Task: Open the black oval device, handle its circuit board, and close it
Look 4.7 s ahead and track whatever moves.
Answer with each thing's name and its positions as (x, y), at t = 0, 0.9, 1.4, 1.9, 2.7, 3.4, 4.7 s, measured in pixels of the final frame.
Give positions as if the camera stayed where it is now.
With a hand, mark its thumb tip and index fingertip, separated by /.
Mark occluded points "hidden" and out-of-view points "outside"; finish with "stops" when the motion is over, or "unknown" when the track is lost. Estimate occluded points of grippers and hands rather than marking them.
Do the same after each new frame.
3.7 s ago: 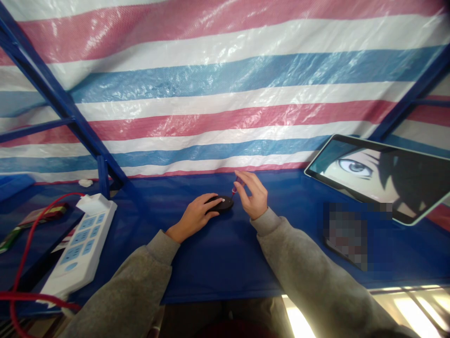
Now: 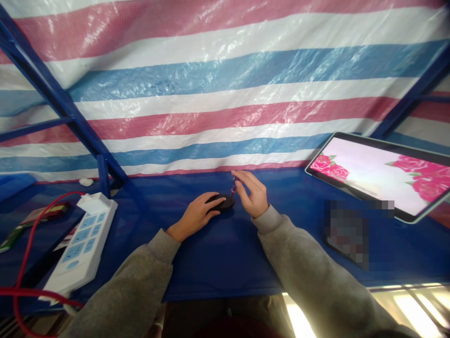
small purple screwdriver: (233, 188) (234, 187) (239, 184) (235, 190) (230, 191) (225, 191) (224, 192)
left hand: (219, 211)/(226, 199) (219, 211)/(227, 199) (217, 210)/(231, 199) (216, 214)/(226, 199) (212, 199)/(215, 195) (210, 202)/(212, 201) (210, 203)/(213, 198)
right hand: (236, 184)/(231, 173) (236, 182)/(231, 171) (244, 178)/(241, 166) (234, 190)/(232, 184) (226, 210)/(221, 192) (225, 211)/(222, 198) (225, 211)/(223, 198)

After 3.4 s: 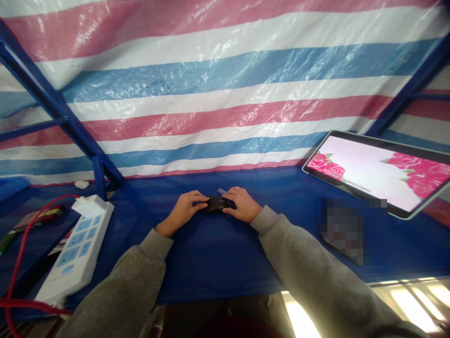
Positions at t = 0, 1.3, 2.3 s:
left hand: (208, 203)/(210, 201) (208, 204)/(211, 199) (218, 215)/(219, 195)
right hand: (223, 211)/(220, 198) (223, 211)/(220, 198) (221, 200)/(219, 189)

